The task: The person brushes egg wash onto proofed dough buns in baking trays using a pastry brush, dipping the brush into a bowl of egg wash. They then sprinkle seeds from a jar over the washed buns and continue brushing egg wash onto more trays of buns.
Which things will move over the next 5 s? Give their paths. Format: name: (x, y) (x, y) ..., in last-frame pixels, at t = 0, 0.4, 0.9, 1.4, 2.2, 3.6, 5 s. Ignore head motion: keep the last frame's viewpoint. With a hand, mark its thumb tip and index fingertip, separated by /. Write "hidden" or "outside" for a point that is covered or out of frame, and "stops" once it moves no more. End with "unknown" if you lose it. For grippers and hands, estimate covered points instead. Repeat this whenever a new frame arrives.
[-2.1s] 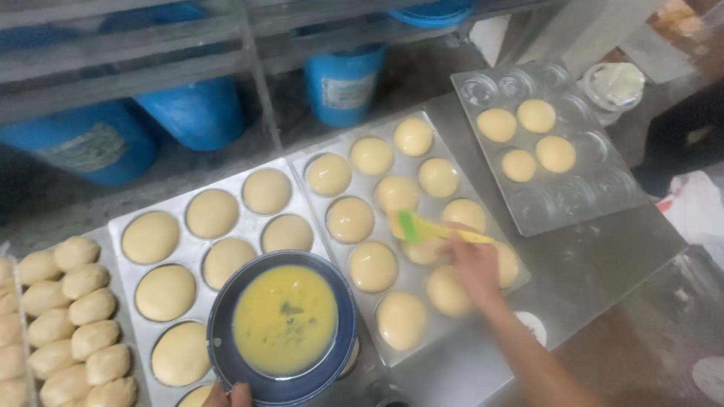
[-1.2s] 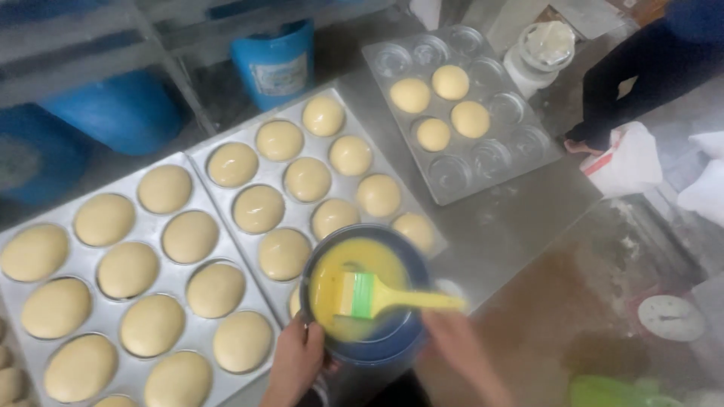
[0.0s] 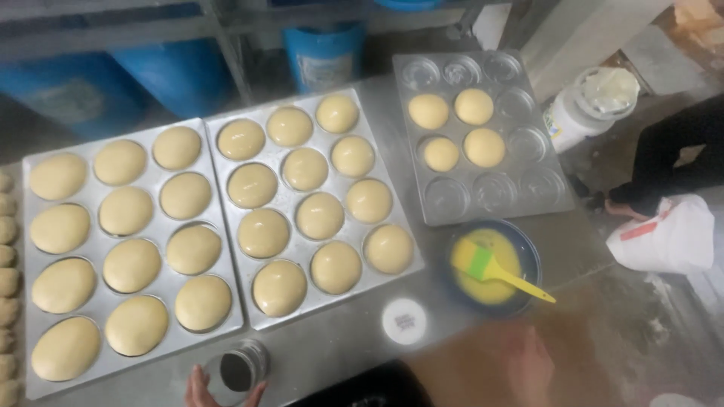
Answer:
clear jar of dark seeds: (238, 371) (247, 369) outside outside (198, 398) (182, 389) (238, 393)
left hand: (263, 379)/(199, 367) (277, 383)/(221, 328) (112, 360)/(176, 320) (88, 351)/(147, 310) (211, 359)/(228, 339) (194, 348)/(221, 335) (243, 356)/(259, 348)
right hand: (523, 336)/(509, 337) (273, 402)/(290, 323) (209, 385)/(252, 329) (186, 395)/(210, 320) (226, 394)/(236, 389) (200, 406)/(191, 395) outside/(227, 388)

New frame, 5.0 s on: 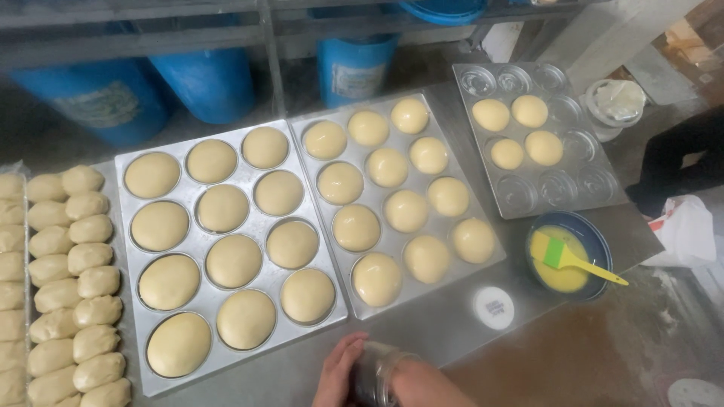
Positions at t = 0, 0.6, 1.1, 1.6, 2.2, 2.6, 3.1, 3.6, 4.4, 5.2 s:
clear jar of dark seeds: (378, 374) (379, 374) (379, 364) (386, 363) (384, 362) (369, 356) (359, 356) (362, 356) (355, 362) (344, 343)
left hand: (357, 345)/(365, 338) (361, 343)/(370, 339) (363, 342)/(368, 339) (369, 338)/(376, 336) (362, 328)/(375, 322) (336, 328)/(351, 323) (326, 331)/(340, 322) (327, 330)/(341, 323) (320, 337)/(336, 330) (307, 321)/(323, 314)
right hand: (383, 392)/(369, 369) (388, 390)/(383, 381) unknown

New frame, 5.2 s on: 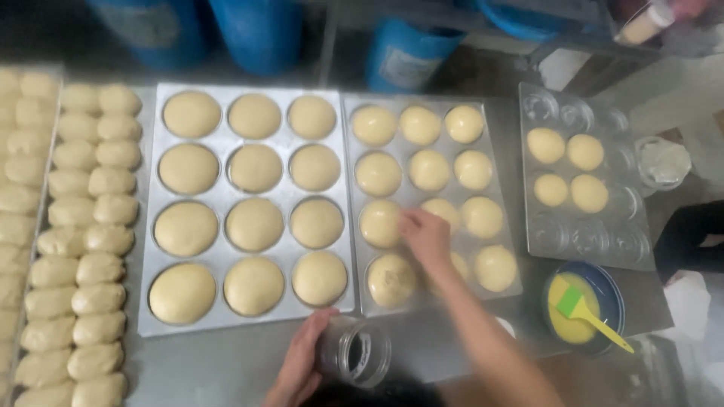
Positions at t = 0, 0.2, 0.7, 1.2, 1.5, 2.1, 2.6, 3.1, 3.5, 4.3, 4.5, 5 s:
clear jar of dark seeds: (353, 350) (363, 352) (363, 348) (363, 350) (362, 349) (364, 337) (364, 326) (357, 277) (351, 260) (343, 271) (345, 271) (338, 271)
left hand: (321, 319)/(337, 315) (332, 317)/(347, 314) (332, 314)/(345, 310) (332, 314)/(346, 310) (332, 313)/(346, 308) (333, 303)/(347, 297) (347, 289)/(358, 287) (334, 248)/(348, 244) (317, 237)/(333, 233) (310, 246)/(327, 242) (311, 246)/(327, 241) (304, 245)/(321, 241)
right hand: (403, 220)/(405, 213) (401, 212)/(401, 203) (407, 219)/(410, 207) (398, 213)/(401, 198) (406, 222)/(407, 205) (398, 219)/(397, 205) (379, 336)/(371, 332) (370, 282)/(365, 274) (395, 183)/(396, 178) (395, 171)/(396, 168) (387, 160)/(388, 157) (388, 115)/(389, 112)

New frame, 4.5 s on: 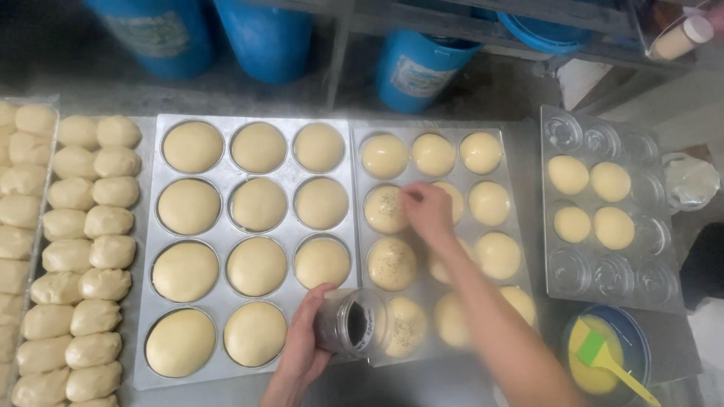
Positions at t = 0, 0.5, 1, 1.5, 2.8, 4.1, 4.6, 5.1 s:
clear jar of dark seeds: (352, 322) (344, 322) (347, 324) (346, 321) (430, 285) (418, 303) stops
left hand: (315, 294)/(333, 285) (308, 292)/(327, 285) (311, 293)/(330, 287) (311, 290)/(330, 284) (404, 257)/(415, 254) (388, 273)/(401, 269) (383, 272)/(397, 269) (380, 274)/(395, 270)
right hand: (402, 194)/(403, 190) (404, 143)/(405, 139) (403, 147)/(406, 140) (409, 150)/(413, 142) (482, 236)/(479, 228) (466, 199)/(467, 198) (458, 153)/(461, 147) (457, 147)/(460, 139)

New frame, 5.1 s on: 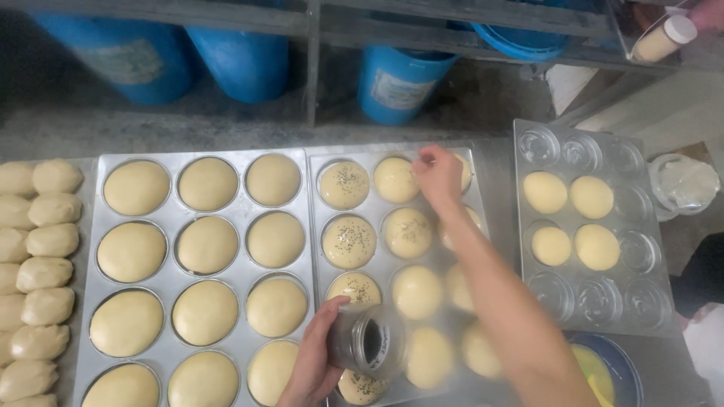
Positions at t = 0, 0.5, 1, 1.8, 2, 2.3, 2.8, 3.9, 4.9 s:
clear jar of dark seeds: (368, 339) (373, 310) (392, 324) (373, 313) (370, 319) (376, 321) (376, 333) (382, 336) (386, 342)
left hand: (330, 306)/(349, 300) (338, 280)/(356, 274) (373, 289)/(384, 284) (339, 285)/(355, 280) (337, 291)/(353, 285) (340, 291)/(358, 285) (343, 302)/(360, 296) (350, 303)/(364, 296) (354, 304)/(368, 301)
right hand: (417, 161)/(421, 152) (412, 289)/(402, 282) (405, 340)/(399, 335) (407, 165)/(407, 161) (412, 154)/(415, 152) (400, 168)/(400, 166) (451, 154)/(453, 151) (469, 155)/(476, 147) (450, 285)/(443, 274)

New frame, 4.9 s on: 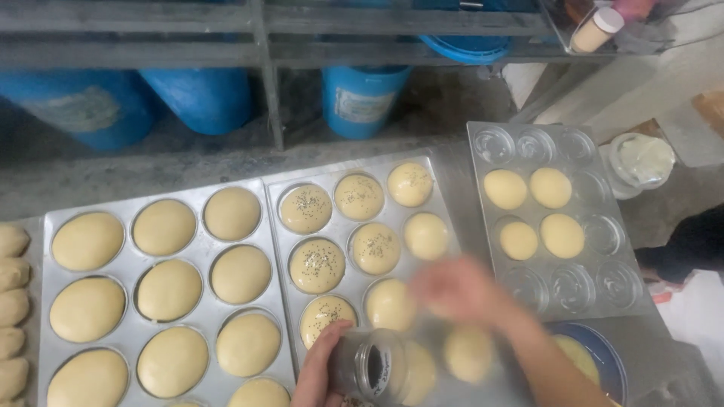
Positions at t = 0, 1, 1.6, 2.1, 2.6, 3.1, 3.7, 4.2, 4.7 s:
clear jar of dark seeds: (369, 364) (384, 373) (372, 377) (377, 383) (373, 390) (378, 386) (374, 397) (381, 405) outside
left hand: (332, 330)/(348, 324) (348, 340)/(368, 335) (337, 344)/(358, 340) (342, 347)/(362, 344) (339, 353)/(358, 347) (340, 353)/(357, 347) (337, 360)/(359, 353) (343, 370)/(364, 364) (352, 372)/(372, 368)
right hand: (420, 299)/(413, 289) (466, 289)/(464, 278) (450, 222)/(452, 218) (449, 228)/(450, 225) (430, 228)/(431, 224) (412, 229)/(413, 226) (395, 235)/(395, 233) (428, 255)/(428, 252) (455, 285)/(459, 276)

